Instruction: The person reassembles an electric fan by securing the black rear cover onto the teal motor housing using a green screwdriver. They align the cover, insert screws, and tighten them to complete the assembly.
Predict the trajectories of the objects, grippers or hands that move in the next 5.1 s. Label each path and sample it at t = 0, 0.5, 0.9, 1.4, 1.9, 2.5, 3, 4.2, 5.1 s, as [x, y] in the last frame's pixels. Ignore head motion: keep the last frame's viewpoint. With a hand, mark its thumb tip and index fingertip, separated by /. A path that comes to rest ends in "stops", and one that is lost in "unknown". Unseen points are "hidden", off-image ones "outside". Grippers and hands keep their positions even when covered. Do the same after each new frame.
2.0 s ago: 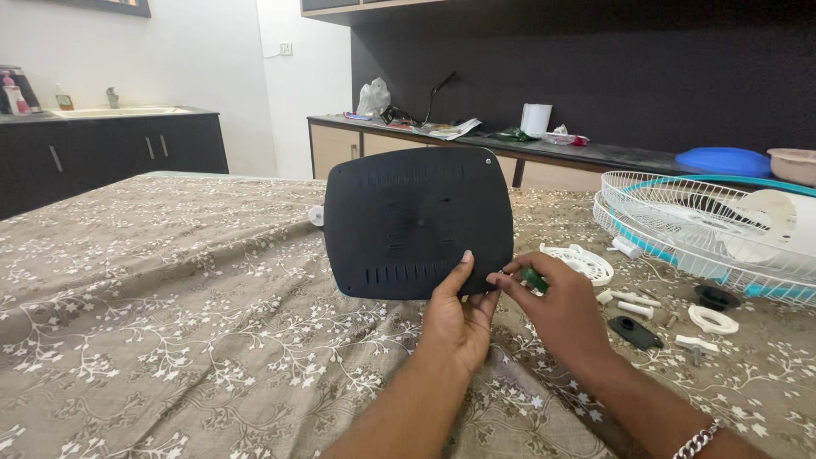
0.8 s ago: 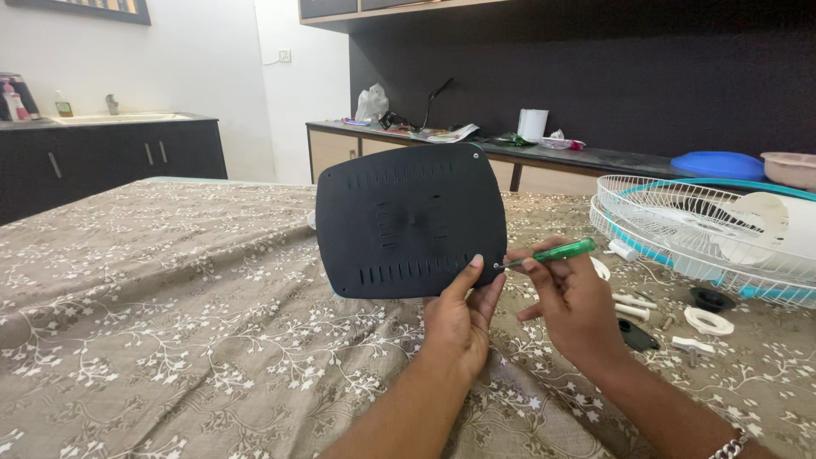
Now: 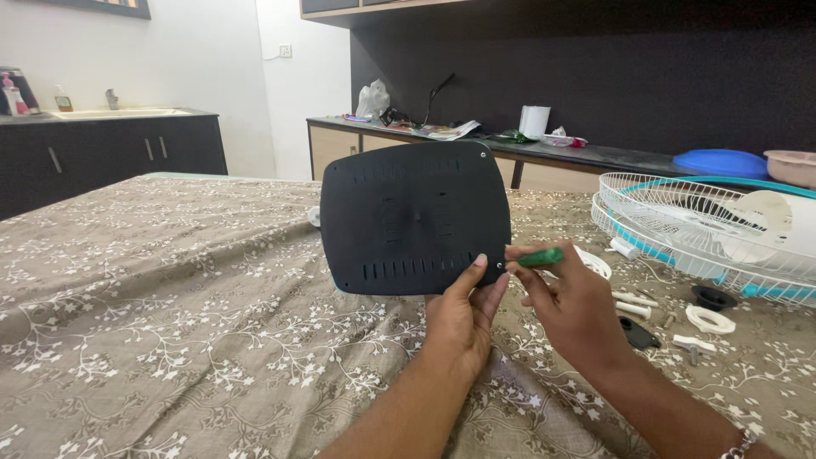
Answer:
green screwdriver: [535, 259] [530, 250] [536, 252] [528, 252] [533, 256] [532, 259] [532, 257] [531, 262] [554, 254]
right hand: [521, 271]/[525, 251] [528, 263]/[535, 220] [539, 261]/[541, 219] [526, 261]/[527, 230] [522, 270]/[528, 230] [529, 272]/[526, 231] [529, 271]/[526, 226] [524, 277]/[532, 231] [548, 260]/[564, 239]

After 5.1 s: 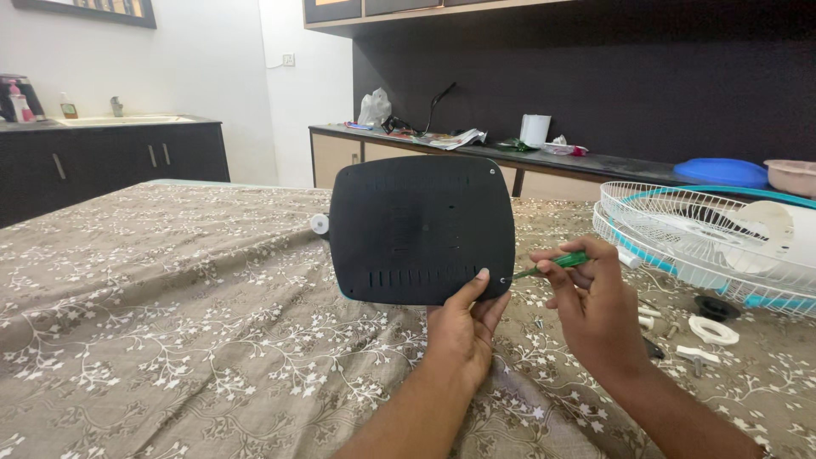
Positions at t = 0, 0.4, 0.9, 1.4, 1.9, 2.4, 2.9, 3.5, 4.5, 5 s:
fan body with black base cover: [423, 229] [424, 230] [424, 228] [448, 237] [452, 232] [453, 248] [443, 261] [436, 203] stops
green screwdriver: [556, 264] [534, 266] [553, 255] [582, 296] [566, 319] [571, 299] [568, 301] [462, 284] [450, 292] [440, 293]
small silver screw: [504, 280] [502, 281] [501, 279] [514, 302] [514, 298] [510, 313] [509, 314] [517, 216] stops
left hand: [485, 276]/[467, 265] [486, 279]/[466, 267] [484, 275]/[461, 261] [466, 276]/[474, 291] [462, 273]/[464, 292] [454, 287]/[398, 292] [389, 260]/[380, 276] [387, 234]/[395, 240] [383, 251]/[401, 251] [382, 248]/[399, 249]
right hand: [550, 270]/[566, 249] [536, 277]/[526, 239] [542, 254]/[547, 241] [557, 296]/[555, 290] [541, 327]/[541, 321] [548, 303]/[549, 300] [530, 306]/[536, 304] [430, 282]/[419, 283] [426, 290]/[419, 293] [418, 294]/[418, 291]

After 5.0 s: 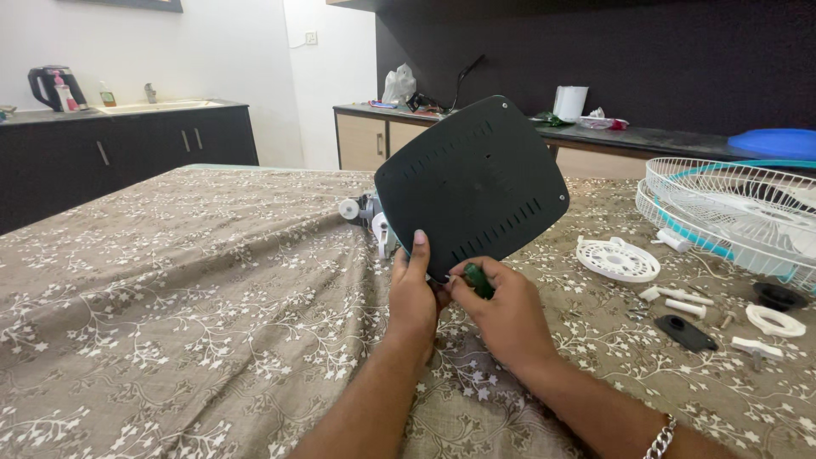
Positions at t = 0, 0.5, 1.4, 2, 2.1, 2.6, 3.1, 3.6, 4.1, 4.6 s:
fan body with black base cover: [473, 186] [481, 190] [478, 190] [480, 190] [479, 190] [482, 188] [480, 189] [479, 190] [488, 201] [482, 194]
green screwdriver: [478, 282] [480, 277] [480, 287] [485, 288] [484, 285] [482, 287] [478, 289] [476, 290] [475, 285] [512, 271]
small silver screw: [562, 198] [568, 204] [567, 203] [569, 203] [568, 203] [573, 206] [568, 209] [567, 210] [573, 233] [567, 218]
right hand: [454, 283]/[454, 279] [459, 276]/[456, 277] [456, 288]/[447, 272] [458, 285]/[447, 267] [459, 285]/[451, 270] [455, 287]/[452, 272] [454, 287]/[443, 271] [448, 287]/[436, 267] [442, 283]/[453, 288] [524, 246]/[500, 269]

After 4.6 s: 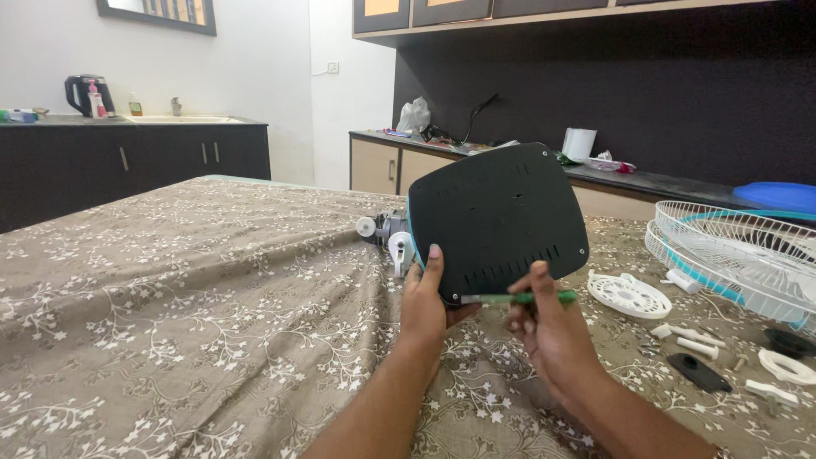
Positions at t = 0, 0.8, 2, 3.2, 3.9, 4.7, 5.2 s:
green screwdriver: [525, 298] [521, 287] [505, 290] [510, 290] [495, 282] [496, 285] [486, 290]
right hand: [537, 274]/[513, 295] [503, 293]/[504, 281] [491, 304]/[485, 284] [489, 301]/[486, 288] [492, 290]/[495, 247] [487, 293]/[491, 263] [488, 304]/[483, 259]

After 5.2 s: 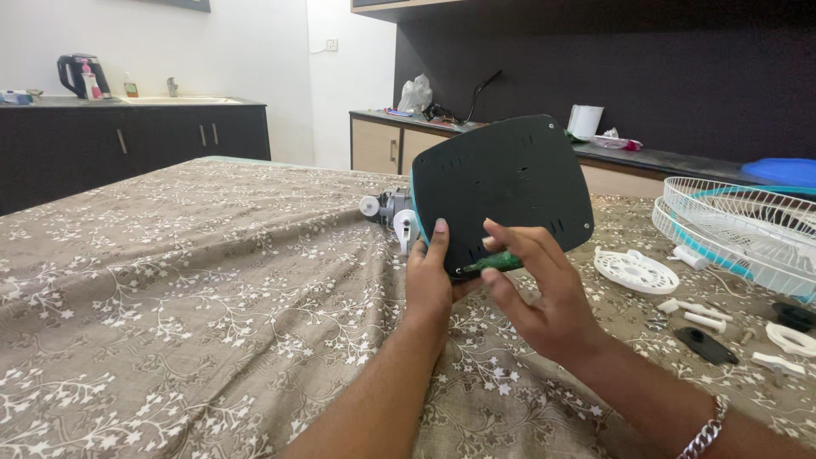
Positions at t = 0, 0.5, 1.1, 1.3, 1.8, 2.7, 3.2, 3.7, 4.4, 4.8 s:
fan body with black base cover: [502, 196] [504, 199] [502, 199] [503, 200] [504, 202] [504, 203] [508, 208] [515, 216] [516, 245] [511, 245]
green screwdriver: [492, 263] [489, 259] [485, 261] [485, 259] [484, 263] [494, 264] [497, 270] [507, 254] [618, 302] [603, 312]
small silver screw: [587, 224] [587, 231] [584, 231] [585, 234] [586, 237] [586, 237] [588, 244] [591, 255] [582, 288] [580, 288]
small silver screw: [459, 270] [460, 272] [456, 273] [457, 275] [457, 276] [458, 276] [460, 276] [466, 283] [458, 305] [454, 307]
left hand: [437, 222]/[453, 227] [439, 224]/[453, 230] [435, 224]/[455, 232] [437, 225]/[454, 234] [437, 226]/[454, 234] [440, 226]/[455, 234] [445, 228]/[457, 239] [449, 231]/[456, 239] [456, 239]/[432, 227] [460, 239]/[430, 222]
right hand: [493, 278]/[489, 231] [497, 268]/[498, 223] [485, 268]/[479, 231] [492, 271]/[486, 225] [482, 279]/[481, 236] [493, 276]/[500, 243] [493, 279]/[498, 256] [494, 266]/[502, 242] [587, 320]/[590, 312] [585, 324]/[587, 319]

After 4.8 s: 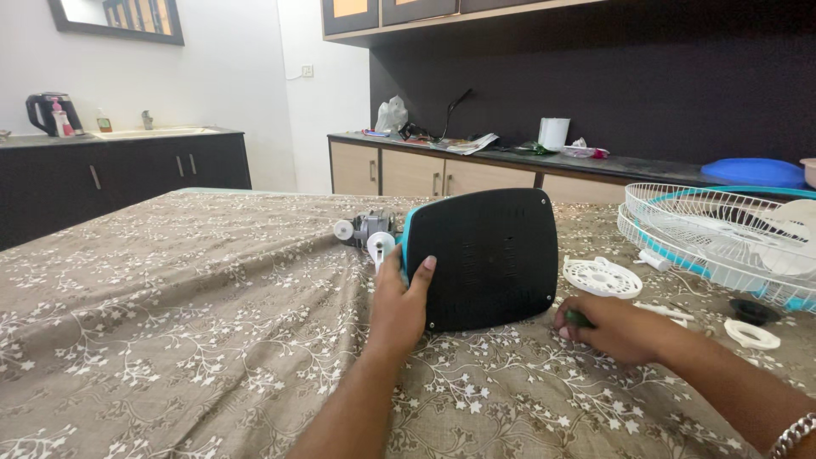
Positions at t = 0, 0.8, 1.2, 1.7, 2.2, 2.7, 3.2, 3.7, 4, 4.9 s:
fan body with black base cover: [482, 260] [464, 263] [463, 260] [464, 262] [465, 263] [464, 263] [465, 261] stops
green screwdriver: [578, 319] [502, 250] [453, 226] [444, 218] [443, 216] [462, 222] [478, 313] [481, 322] stops
small silver screw: [549, 298] [535, 311] hidden hidden hidden hidden hidden hidden hidden hidden
small silver screw: [431, 325] [402, 327] [401, 327] [401, 327] [402, 326] [401, 328] [402, 325] [408, 325] stops
small silver screw: hidden [454, 247] [404, 223] [401, 216] [400, 215] [399, 217] [408, 212] [414, 211] stops
left hand: [431, 258]/[403, 242] [393, 223]/[394, 204] [387, 235]/[376, 201] [393, 239]/[385, 202] [398, 239]/[388, 204] [405, 239]/[384, 204] [410, 217]/[399, 209] [422, 220]/[404, 207] [413, 218]/[410, 203] [420, 222]/[405, 213]
right hand: [561, 332]/[564, 327] [466, 248]/[462, 255] [407, 229]/[409, 227] [408, 215]/[404, 220] [406, 214]/[401, 214] [419, 217]/[434, 223] [448, 312]/[468, 316] [453, 324]/[471, 329] stops

